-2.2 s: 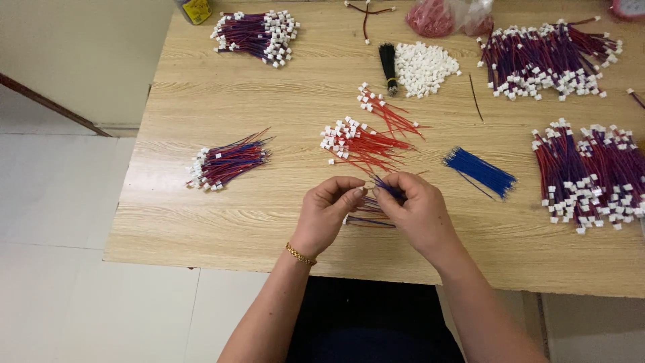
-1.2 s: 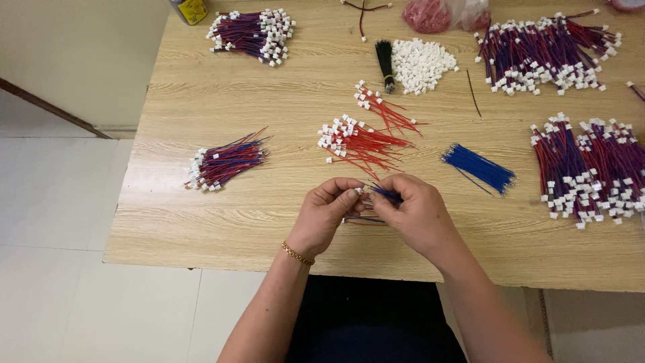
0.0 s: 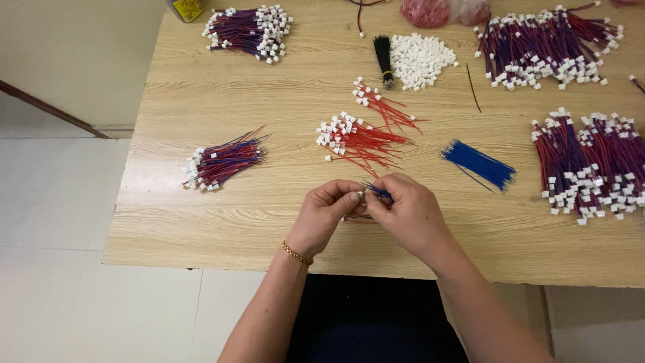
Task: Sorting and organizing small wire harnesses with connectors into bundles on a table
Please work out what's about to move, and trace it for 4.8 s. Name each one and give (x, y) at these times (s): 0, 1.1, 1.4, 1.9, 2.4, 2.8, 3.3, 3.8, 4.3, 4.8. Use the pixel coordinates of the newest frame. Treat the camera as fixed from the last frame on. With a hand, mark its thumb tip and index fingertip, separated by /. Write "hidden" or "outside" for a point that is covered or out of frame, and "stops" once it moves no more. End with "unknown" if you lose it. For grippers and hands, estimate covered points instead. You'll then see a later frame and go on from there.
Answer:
small bunch of blue wires: (380, 192) (394, 171) (388, 175) (386, 189) (392, 187) (386, 192) (387, 194) (385, 190) (382, 191) (378, 189)
red wire with white connector: (373, 200) (368, 183) stops
red wire with white connector: hidden hidden (360, 161) (390, 178) (391, 184) (380, 195) (378, 197) (377, 196) (373, 198) (371, 197)
left hand: (360, 194)/(363, 188) (322, 149)/(321, 142) (328, 166)/(328, 158) (366, 192)/(365, 185) (357, 191)/(360, 182) (358, 193)/(359, 182) (360, 194)/(361, 184) stops
right hand: (368, 196)/(373, 195) (392, 173)/(391, 175) (382, 180)/(383, 177) (378, 192)/(374, 189) (378, 192)/(381, 189) (370, 193)/(377, 191) (373, 194)/(378, 193) (374, 195)/(379, 192) (369, 193)/(376, 192) (369, 189)/(371, 190)

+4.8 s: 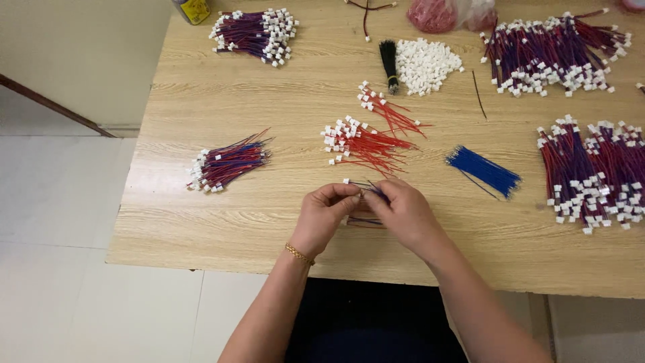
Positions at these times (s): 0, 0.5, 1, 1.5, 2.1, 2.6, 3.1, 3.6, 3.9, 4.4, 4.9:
small bunch of blue wires: (380, 193) (409, 167) (391, 179) (393, 193) (395, 193) (392, 194) (388, 198) (385, 195) (382, 193) (409, 162) (398, 177)
red wire with white connector: hidden (363, 161) (362, 169) (384, 183) (386, 193) (383, 199) (379, 201) (375, 199) (374, 199) (373, 193) hidden
left hand: (360, 199)/(360, 190) (342, 161)/(338, 154) (347, 175)/(345, 168) (361, 190)/(362, 185) (357, 191)/(363, 185) (357, 193)/(362, 186) (361, 194)/(366, 186) (359, 193)/(363, 185) (359, 192)/(364, 186) (348, 157)/(349, 150) (347, 157)/(349, 158)
right hand: (371, 193)/(374, 193) (408, 169)/(402, 173) (385, 182)/(384, 178) (377, 193)/(377, 189) (378, 197)/(381, 194) (375, 199)/(380, 196) (372, 197)/(377, 196) (370, 195)/(373, 195) (369, 191)/(371, 191) (406, 165)/(403, 168) (386, 176)/(384, 173)

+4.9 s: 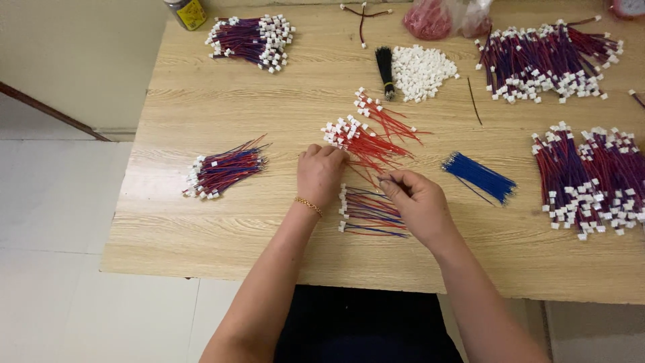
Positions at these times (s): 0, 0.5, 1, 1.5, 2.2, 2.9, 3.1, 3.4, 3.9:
small bunch of blue wires: (395, 183) (399, 190) (391, 197) (389, 199) (385, 202) (388, 206) (393, 210) (400, 215) (391, 221)
red wire with white connector: (363, 165) (363, 166) (385, 194) (384, 201) (381, 203) (384, 207) (388, 211) (392, 214) (386, 221)
left hand: (345, 162)/(347, 163) (344, 170)/(346, 164) (355, 192)/(362, 185) (357, 193)/(365, 187) (356, 194)/(363, 187) (361, 198)/(368, 190) (364, 201)/(371, 193) (363, 202)/(370, 194) (366, 213)/(372, 204)
right hand: (384, 182)/(381, 178) (381, 190)/(383, 187) (374, 195)/(379, 194) (375, 200)/(379, 198) (373, 202)/(376, 200) (376, 205)/(379, 204) (377, 206)/(382, 206) (383, 213)/(385, 212) (379, 216)/(379, 220)

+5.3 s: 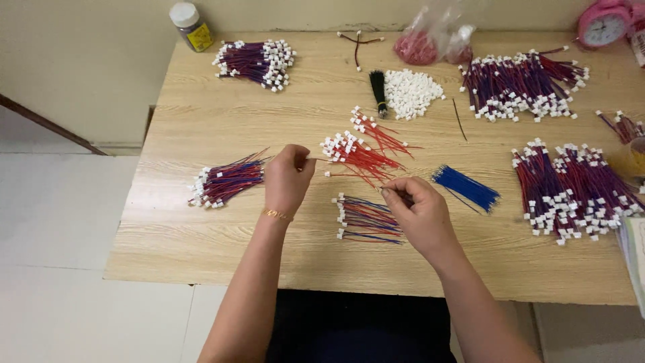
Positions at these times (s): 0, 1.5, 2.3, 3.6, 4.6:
small bunch of blue wires: (398, 194) (380, 226) hidden hidden hidden
small bunch of blue wires: hidden hidden hidden (433, 175) (385, 205)
red wire with white connector: (329, 160) (380, 228) (369, 200) (369, 201) hidden
red wire with white connector: (353, 176) (353, 176) (353, 176) (339, 174) (361, 197)
left hand: (313, 165)/(307, 155) (354, 215)/(359, 208) (341, 202)/(344, 195) (328, 180)/(330, 172) (346, 195)/(347, 186)
right hand: (384, 194)/(385, 190) (372, 222)/(375, 226) (425, 193)/(427, 189) (440, 185)/(437, 180) (379, 206)/(376, 203)

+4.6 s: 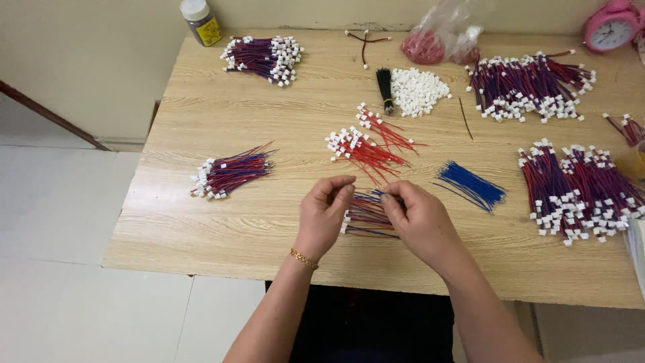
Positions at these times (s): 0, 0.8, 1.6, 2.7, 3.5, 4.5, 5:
small bunch of blue wires: (391, 198) (390, 201) (388, 191) (385, 196) (379, 192) (390, 180) (388, 197)
red wire with white connector: (367, 190) (386, 198) (391, 187) (380, 202) (376, 201) (371, 192) hidden
red wire with white connector: hidden hidden hidden hidden hidden (353, 159) (381, 180)
left hand: (351, 188)/(353, 178) (364, 196)/(365, 193) (361, 192)/(364, 188) (356, 199)/(358, 184) (358, 198)/(359, 186) (336, 160)/(337, 155) (366, 191)/(365, 185)
right hand: (385, 198)/(382, 196) (381, 201)/(379, 199) (375, 191)/(377, 188) (373, 197)/(376, 197) (375, 192)/(374, 193) (383, 180)/(383, 176) (376, 197)/(375, 192)

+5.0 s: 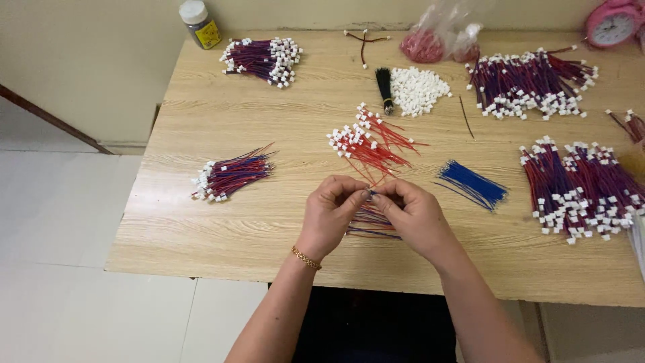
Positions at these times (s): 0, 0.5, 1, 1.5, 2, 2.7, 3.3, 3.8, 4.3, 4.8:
small bunch of blue wires: (388, 198) (391, 199) (393, 197) (390, 193) (391, 194) (390, 197) (389, 199) (389, 200) (400, 184) (414, 184)
red wire with white connector: (381, 180) (385, 189) (388, 190) (384, 188) (387, 192) (382, 199) (381, 204) (381, 206) (376, 197) (377, 194)
left hand: (365, 192)/(365, 186) (363, 197)/(365, 195) (365, 194)/(366, 188) (362, 192)/(365, 188) (362, 193)/(365, 186) (361, 199)/(359, 181) (360, 203)/(358, 184) (362, 203)/(359, 189) (358, 197)/(361, 186) (373, 146)/(380, 146)
right hand: (376, 198)/(375, 192) (377, 200)/(375, 197) (380, 196)/(379, 195) (383, 191)/(379, 191) (376, 191)/(376, 191) (379, 194)/(380, 193) (376, 201)/(379, 196) (374, 200)/(378, 199) (393, 182)/(388, 187) (405, 182)/(407, 183)

